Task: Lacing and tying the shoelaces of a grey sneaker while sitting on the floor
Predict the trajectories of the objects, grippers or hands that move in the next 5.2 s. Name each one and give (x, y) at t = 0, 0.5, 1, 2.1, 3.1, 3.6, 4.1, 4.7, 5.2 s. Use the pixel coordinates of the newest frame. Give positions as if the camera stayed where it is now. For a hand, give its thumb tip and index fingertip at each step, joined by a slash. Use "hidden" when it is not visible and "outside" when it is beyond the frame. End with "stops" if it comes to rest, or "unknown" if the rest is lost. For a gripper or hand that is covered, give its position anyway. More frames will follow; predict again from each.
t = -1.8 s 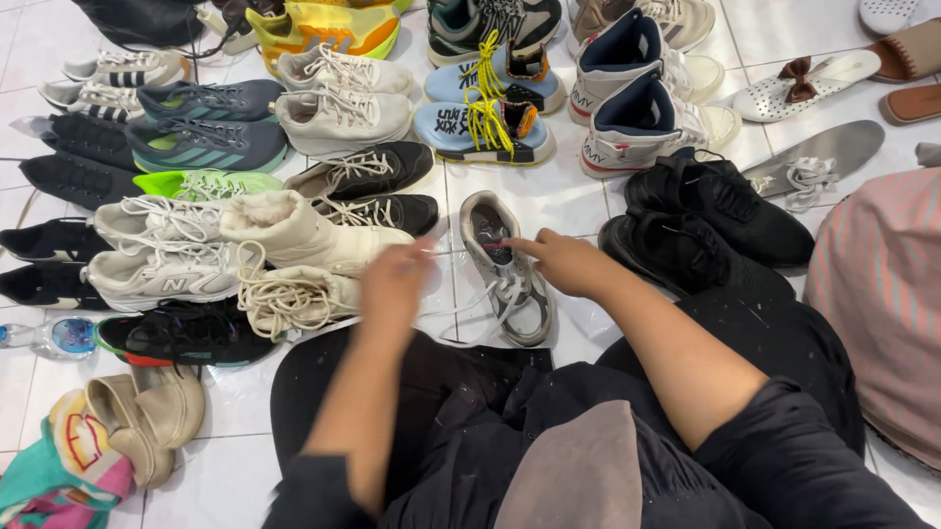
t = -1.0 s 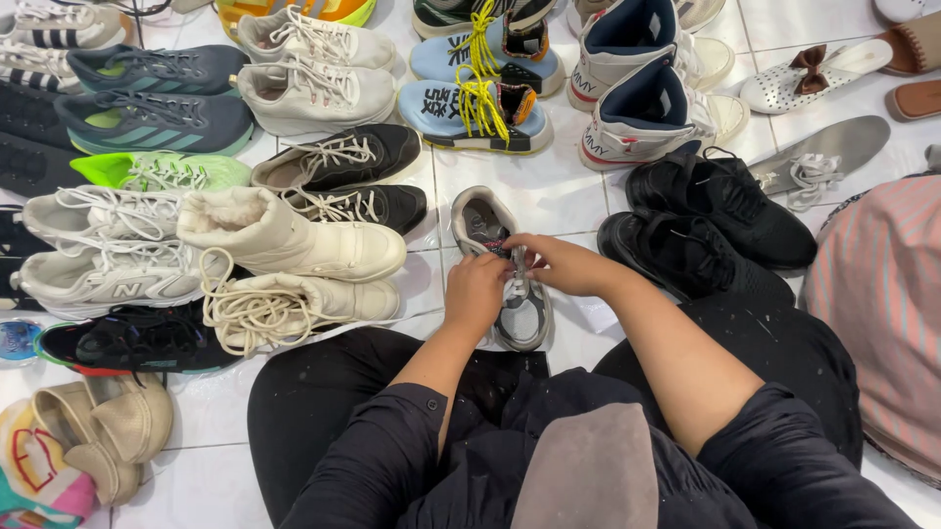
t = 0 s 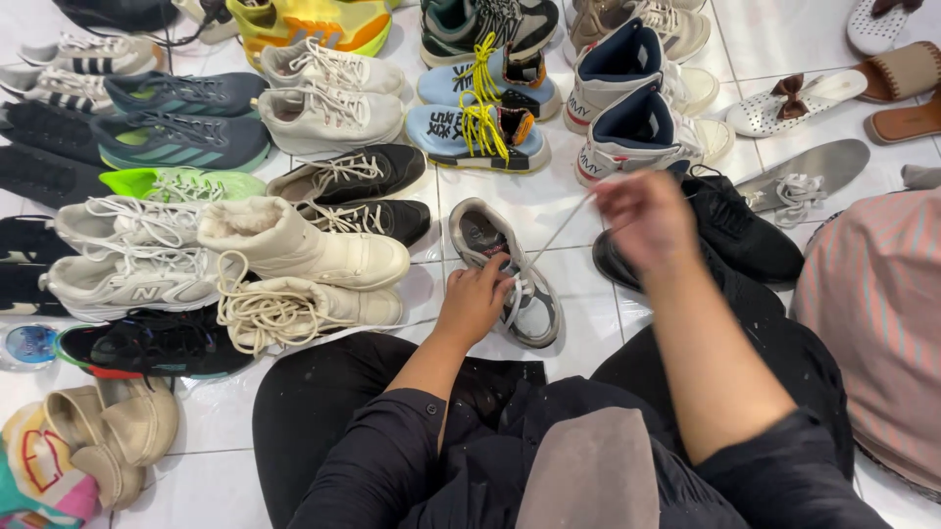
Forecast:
white shoelace: (538, 259) (590, 262) (635, 264) (494, 294) (497, 295) (493, 291) (452, 260) (370, 305) (500, 304)
left hand: (512, 280)/(508, 259) (492, 292)/(502, 275) (487, 292)/(466, 268) (491, 295)/(480, 287) (491, 293)/(481, 285) (483, 286)/(478, 290) (352, 253)/(355, 253) (58, 339)/(62, 354) (463, 288)/(466, 268)

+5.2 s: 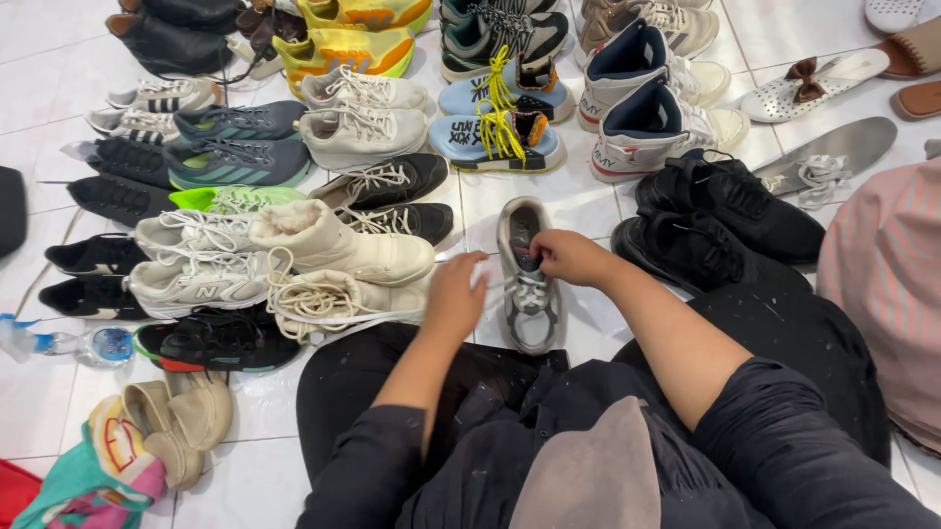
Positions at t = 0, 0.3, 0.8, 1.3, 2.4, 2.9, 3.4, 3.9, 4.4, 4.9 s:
left hand: (482, 277)/(484, 259) (501, 285)/(500, 281) (509, 279)/(508, 281) (513, 285)/(509, 281) (515, 283)/(519, 280) (514, 283)/(517, 288) (515, 286)/(508, 284) (507, 288)/(505, 284) (503, 288)/(511, 286) (513, 285)/(521, 290)
right hand: (543, 263)/(536, 255) (536, 267)/(531, 265) (521, 284)/(518, 276) (520, 270)/(515, 272) (532, 275)/(522, 270) (532, 280)/(530, 276) (529, 274)/(533, 278) (528, 281)/(519, 284) stops

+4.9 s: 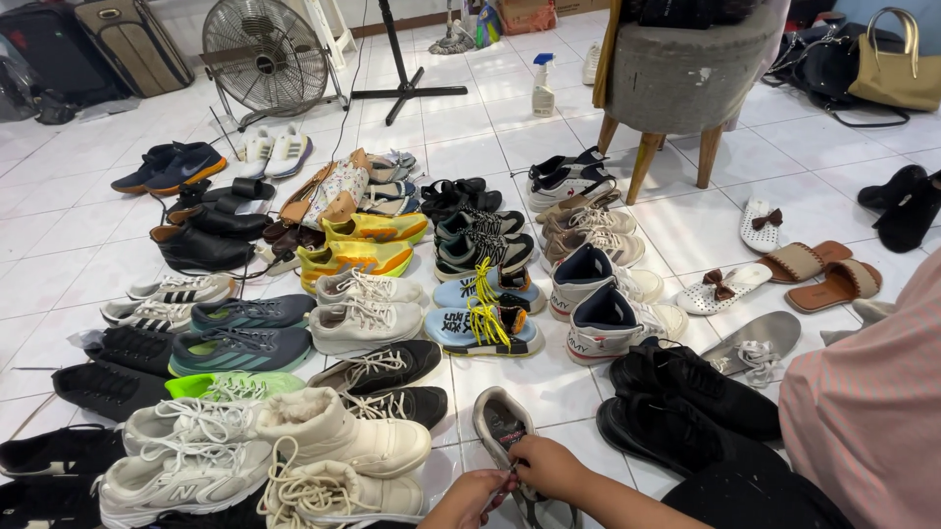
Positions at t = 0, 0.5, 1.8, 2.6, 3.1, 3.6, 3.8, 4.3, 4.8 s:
left hand: (506, 471)/(515, 477) (506, 478)/(508, 471) (512, 473)/(514, 473) (499, 488)/(505, 468) (498, 492)/(508, 472) (494, 482)/(499, 479) (486, 479)/(492, 475) (507, 483)/(504, 477) (498, 480)/(504, 490)
right hand: (521, 470)/(513, 466) (523, 459)/(520, 464) (524, 463)/(524, 467) (522, 466)/(512, 458) (526, 456)/(510, 444) (525, 444)/(529, 437) (523, 444)/(525, 439) (521, 444)/(517, 436) (529, 440)/(524, 428)

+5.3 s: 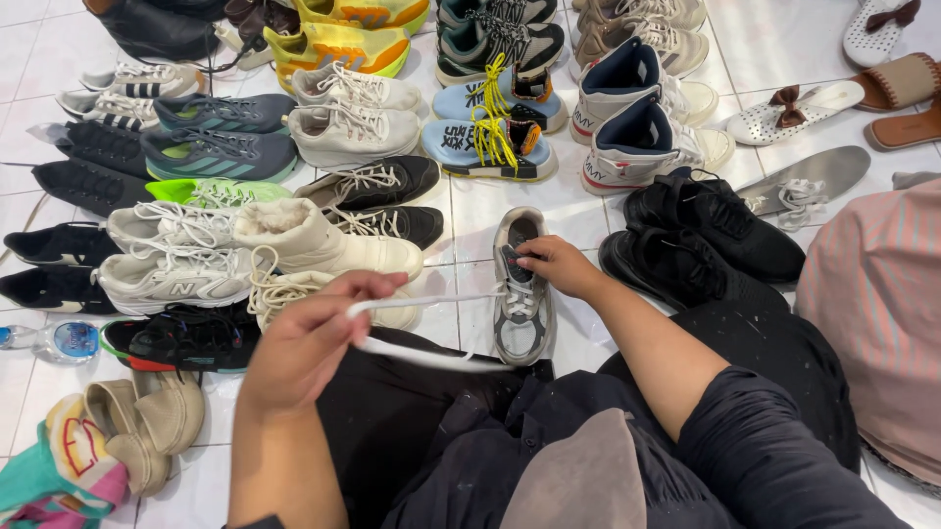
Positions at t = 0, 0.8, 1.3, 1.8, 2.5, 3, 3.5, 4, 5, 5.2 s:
white shoelace: (434, 301) (408, 320) (494, 307) (532, 295) (536, 297) (534, 295) (533, 298) (559, 266) (529, 297) (525, 295)
left hand: (356, 317)/(364, 344) (158, 325)/(126, 243) (485, 286)/(489, 271) (522, 281)/(523, 281) (536, 282)/(539, 283) (521, 288)/(535, 284) (516, 292)/(533, 286) (518, 294)/(518, 271) (520, 283)/(502, 273) (525, 281)/(504, 279)
right hand: (521, 263)/(518, 251) (516, 262)/(513, 257) (539, 264)/(537, 247) (551, 278)/(537, 251) (560, 279)/(559, 263) (546, 281)/(551, 296) (544, 285)/(553, 299) (666, 195)/(657, 208) (598, 246)/(592, 229) (544, 263)/(540, 260)

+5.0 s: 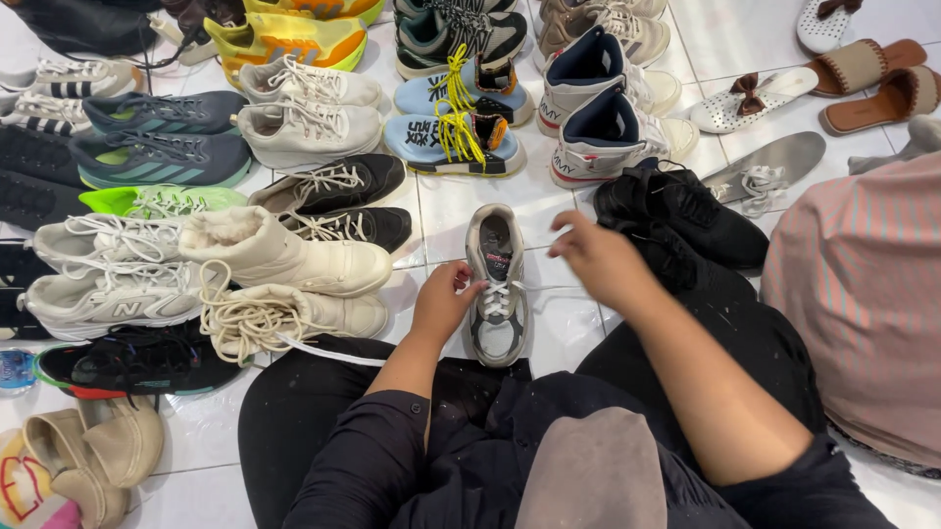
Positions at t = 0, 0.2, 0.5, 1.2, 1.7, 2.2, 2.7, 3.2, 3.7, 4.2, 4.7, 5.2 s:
white shoelace: (497, 300) (493, 298) (487, 298) (484, 296) (483, 294) (484, 293) (447, 275) (381, 289) (489, 297) (488, 305) (485, 300) (485, 293)
left hand: (487, 286)/(468, 276) (492, 283)/(471, 282) (479, 284)/(472, 285) (475, 283)/(474, 279) (479, 281)/(473, 280) (475, 278)/(469, 279) (374, 255)/(371, 257) (154, 318)/(143, 322) (481, 277)/(473, 266) (472, 295)/(470, 286) (469, 288)/(469, 282) (469, 282)/(470, 281)
right hand: (562, 248)/(555, 230) (509, 265)/(506, 262) (496, 271)/(497, 268) (490, 277)/(493, 276) (492, 274)/(491, 272) (489, 273)/(486, 270) (490, 258)/(486, 263) (500, 268)/(488, 270) (490, 273)/(487, 270) (489, 279)/(482, 284) (490, 281)/(488, 282) (499, 277)/(484, 275)

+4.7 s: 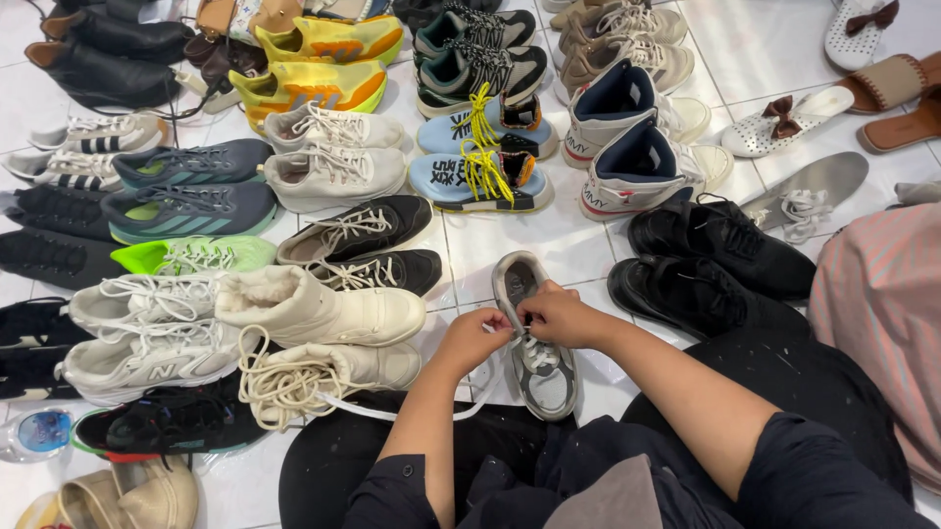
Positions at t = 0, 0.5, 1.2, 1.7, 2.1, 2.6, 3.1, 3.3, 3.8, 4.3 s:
white shoelace: (526, 347) (527, 340) (522, 342) (520, 342) (524, 344) (523, 345) (524, 345) (525, 344) (526, 351) (554, 391)
left hand: (510, 336)/(509, 328) (510, 330)/(510, 328) (503, 341)/(511, 331) (496, 341)/(510, 331) (510, 332)/(512, 329) (508, 333)/(507, 332) (494, 328)/(488, 326) (504, 354)/(502, 355) (484, 337)/(497, 352) (434, 399)/(454, 424)
right hand: (530, 326)/(528, 327) (540, 322)/(524, 321) (531, 325)/(521, 321) (531, 323)/(524, 320) (527, 322)/(520, 320) (529, 311)/(513, 286) (531, 316)/(530, 308) (533, 314)/(528, 304) (529, 321)/(526, 312) (535, 316)/(529, 302)

